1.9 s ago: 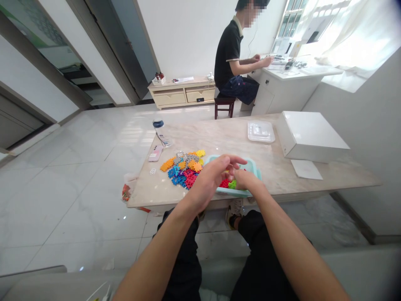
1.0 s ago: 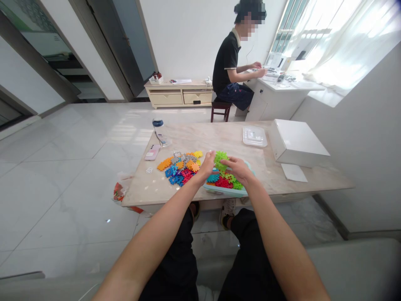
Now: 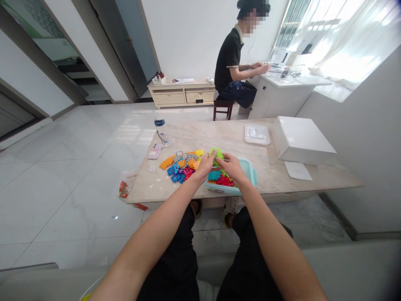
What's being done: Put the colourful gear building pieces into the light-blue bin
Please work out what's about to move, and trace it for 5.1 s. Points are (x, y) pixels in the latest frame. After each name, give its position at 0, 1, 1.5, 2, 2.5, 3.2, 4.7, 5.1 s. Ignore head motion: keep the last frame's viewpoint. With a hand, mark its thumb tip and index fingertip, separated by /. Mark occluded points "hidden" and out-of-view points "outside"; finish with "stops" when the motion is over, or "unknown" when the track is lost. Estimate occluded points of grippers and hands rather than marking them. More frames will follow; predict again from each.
lime green gear piece: (217, 156) (217, 162) (216, 163) (218, 165) (220, 164) (221, 162) stops
left hand: (217, 149)/(218, 156) (221, 157)/(216, 163) (223, 159)/(219, 165) (223, 164)/(219, 162) stops
right hand: (216, 158)/(217, 155) (210, 174)/(218, 150) (216, 171)/(215, 156) (214, 172)/(217, 165) (216, 168)/(218, 164) (215, 167)/(221, 159) stops

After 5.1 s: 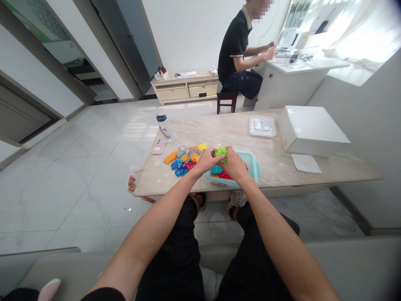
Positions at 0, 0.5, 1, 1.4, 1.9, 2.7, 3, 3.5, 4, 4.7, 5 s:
lime green gear piece: (221, 154) (221, 154) (224, 155) (222, 154) (222, 153) (183, 153) (184, 155) (182, 156) stops
left hand: (226, 157)/(221, 156) (227, 157)/(223, 157) (227, 154)/(222, 151) (228, 157)/(222, 151) (228, 156)/(221, 157) (185, 154)/(179, 157) (185, 154)/(180, 157) (198, 147)/(198, 148) (218, 154)/(218, 153) (209, 156)/(211, 155) (206, 159)/(207, 159)
right hand: (218, 160)/(223, 151) (220, 160)/(224, 154) (221, 159)/(226, 155) (221, 159)/(225, 154) (221, 160)/(224, 152) (225, 154)/(227, 143) (228, 153)/(229, 147) (247, 157)/(243, 154) (231, 168)/(229, 167) (234, 170)/(232, 167) (220, 165)/(225, 162)

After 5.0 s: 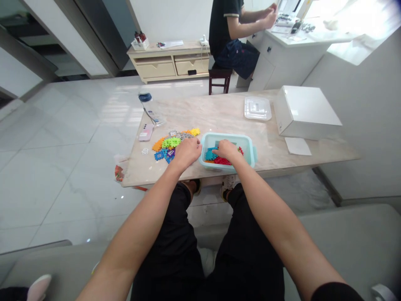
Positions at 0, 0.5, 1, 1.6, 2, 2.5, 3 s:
teal gear piece: (211, 154) (211, 154) (214, 150) (217, 145) (217, 140) (209, 137) (207, 139)
red gear building piece: hidden hidden hidden hidden (222, 151) (218, 147) (222, 136)
left hand: (200, 146)/(200, 146) (202, 150)/(198, 157) (201, 151)/(198, 158) (201, 138)/(201, 135) (210, 135)/(209, 132) stops

